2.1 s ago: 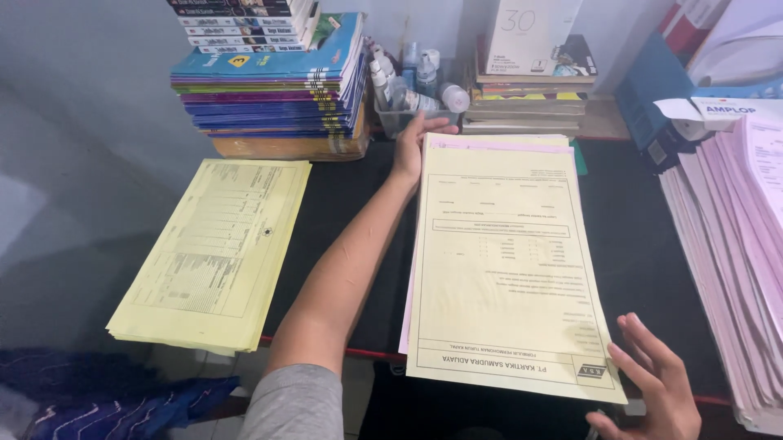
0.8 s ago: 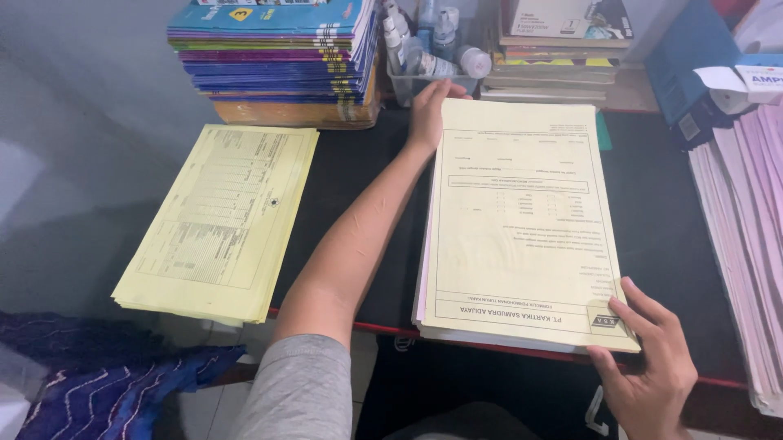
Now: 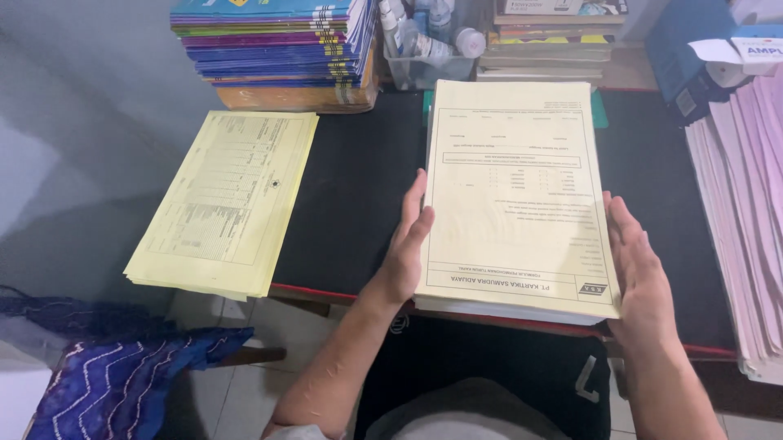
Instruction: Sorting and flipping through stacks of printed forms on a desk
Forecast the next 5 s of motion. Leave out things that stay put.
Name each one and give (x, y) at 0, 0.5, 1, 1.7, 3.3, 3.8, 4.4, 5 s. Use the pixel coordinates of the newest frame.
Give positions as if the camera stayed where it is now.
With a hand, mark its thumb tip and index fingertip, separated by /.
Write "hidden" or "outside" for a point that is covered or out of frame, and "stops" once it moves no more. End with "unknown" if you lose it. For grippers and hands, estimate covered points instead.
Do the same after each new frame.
yellow table form with emblem: (230, 196) (230, 196) (230, 196) (230, 196) (232, 185) (239, 184) (246, 155) (526, 127)
pink printed form: hidden hidden outside outside outside outside outside (629, 294)
left hand: (431, 209)/(421, 175) (428, 211)/(425, 177) (440, 65)/(425, 60) (460, 90)/(443, 76) (254, 251)/(212, 210) (210, 257)/(194, 216) (207, 186)/(210, 180) (551, 226)/(568, 197)
right hand: (637, 230)/(614, 202) (661, 232)/(615, 196) (675, 90)/(648, 89) (615, 113)/(615, 104) unknown

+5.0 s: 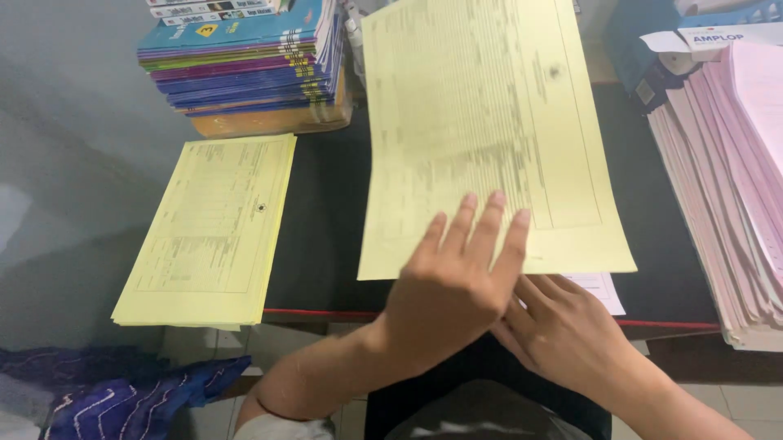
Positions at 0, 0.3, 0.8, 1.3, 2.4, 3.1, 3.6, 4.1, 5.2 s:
yellow table form with emblem: (483, 141) (494, 207) (500, 206) (502, 207) (503, 206) (498, 199) (495, 197) (490, 208) (497, 195)
pink printed form: (597, 291) (580, 194) (580, 194) (589, 194) (488, 97) (482, 84) (482, 89) (470, 97) hidden
left hand: (508, 242)/(520, 212) (556, 328)/(531, 259) (410, 88)/(394, 78) (415, 103)/(407, 88) (427, 121)/(420, 83) (418, 105)/(414, 80) (405, 113)/(408, 83) (388, 86)/(409, 87) (425, 81)/(432, 89)
right hand: (494, 314)/(504, 298) (690, 293)/(644, 261) (603, 104)/(608, 94) (598, 117)/(580, 96) (585, 117)/(591, 88) (606, 103)/(597, 90) (604, 104)/(593, 97) (588, 335)/(595, 235) (567, 305)/(601, 274)

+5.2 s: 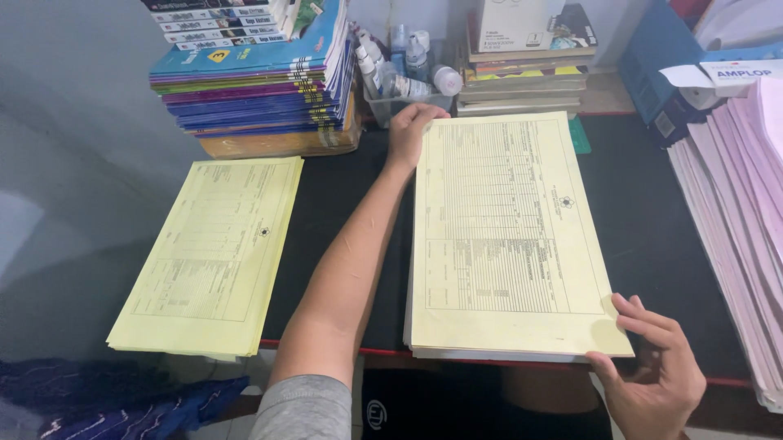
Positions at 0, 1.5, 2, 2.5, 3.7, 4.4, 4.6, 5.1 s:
yellow table form with emblem: (214, 249) (216, 251) (225, 242) (209, 252) (513, 250) (498, 238) (506, 245) (503, 245)
pink printed form: (768, 141) (768, 141) (764, 158) (758, 184) (618, 251) (596, 245) (489, 119) (488, 120)
left hand: (435, 110)/(443, 117) (252, 318)/(224, 279) (183, 337)/(173, 281) (156, 309)/(162, 305) (614, 407)/(614, 280) (399, 143)/(402, 132) (413, 145)/(408, 138) (403, 89)/(421, 96)

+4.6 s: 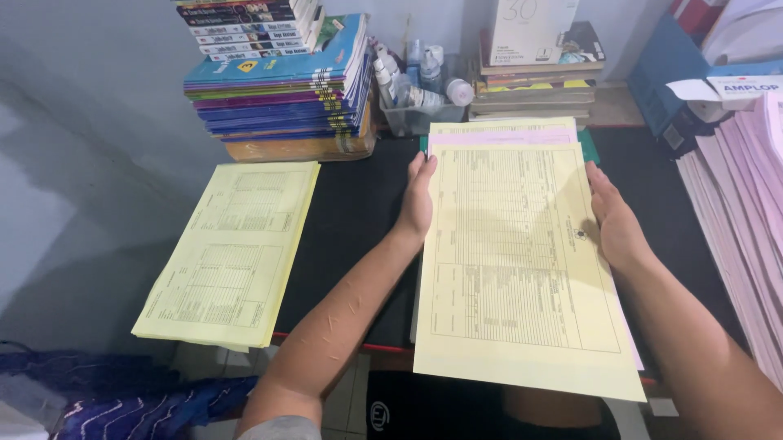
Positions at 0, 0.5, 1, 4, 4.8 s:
yellow two-table Outsider form: (235, 249) (235, 249) (235, 249) (263, 257) (456, 267)
pink checklist form: outside outside outside (610, 186) (577, 248)
left hand: (429, 159)/(425, 152) (421, 106)/(438, 113) (430, 112)/(454, 124) (207, 348)/(225, 288) (397, 299)/(434, 236)
right hand: (595, 169)/(579, 163) (590, 414)/(623, 294) (565, 400)/(614, 315) (649, 289)/(627, 239) (625, 305)/(616, 265)

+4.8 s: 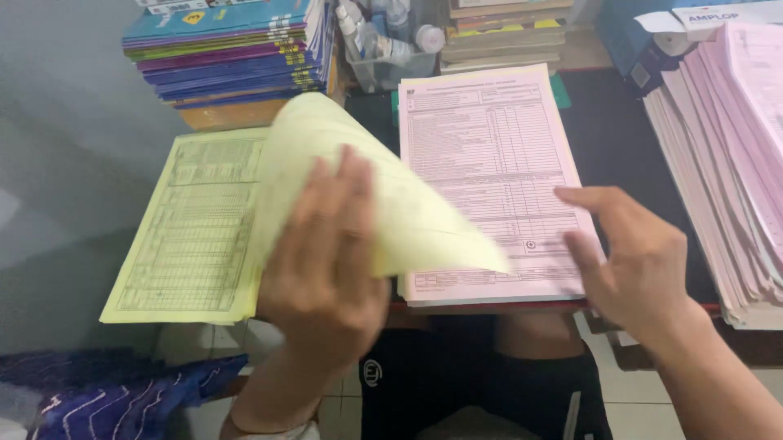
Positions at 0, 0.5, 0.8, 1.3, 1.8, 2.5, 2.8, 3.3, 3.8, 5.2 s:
yellow two-table Outsider form: (361, 196) (483, 243) (629, 191) (490, 199) (518, 168) (499, 159) (492, 161) (487, 164) (492, 154) (499, 158)
pink checklist form: (492, 181) (492, 181) (492, 181) (492, 181) (492, 181) (517, 267) (506, 268) (501, 270) (502, 249) hidden
left hand: (329, 247)/(363, 177) (582, 368)/(566, 363) (607, 395)/(594, 373) (591, 307)/(580, 301) (451, 96)/(422, 75) (413, 57)/(406, 48) (405, 67)/(410, 46) (400, 59)/(412, 50) (418, 50)/(433, 55) (414, 45)/(432, 60)
right hand: (566, 240)/(561, 203) (572, 332)/(543, 315) (584, 332)/(603, 239) (566, 157)/(586, 112) (580, 130)/(599, 117) (604, 40)/(580, 47) (569, 67)/(559, 46) (569, 68)/(571, 38) (539, 270)/(587, 207) (562, 264)/(591, 220)

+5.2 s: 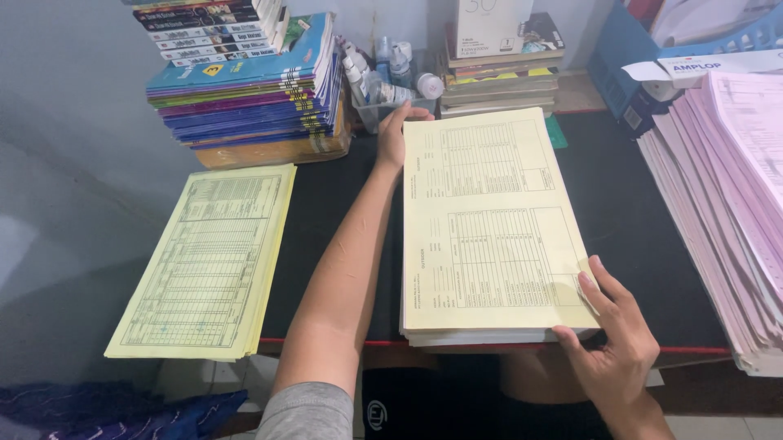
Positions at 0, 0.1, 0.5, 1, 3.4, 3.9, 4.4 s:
yellow two-table Outsider form: (489, 214) (489, 213) (493, 211) (496, 212) (447, 157) stops
yellow dense grid form: (209, 257) (209, 257) (209, 257) (209, 257) (193, 257) (191, 246) (411, 267)
pink printed form: (752, 147) (752, 147) (752, 147) (752, 147) (700, 168) (445, 254) (460, 190)
left hand: (409, 103)/(427, 116) (412, 105)/(427, 117) (412, 103)/(434, 113) (413, 103)/(432, 116) (170, 318)/(174, 296) (146, 278)/(148, 256) (481, 353)/(483, 313)
right hand: (555, 325)/(581, 279) (555, 325)/(581, 280) (560, 326)/(584, 280) (562, 329)/(619, 274) (723, 281)/(724, 249) (431, 360)/(412, 325) (476, 414)/(495, 431)

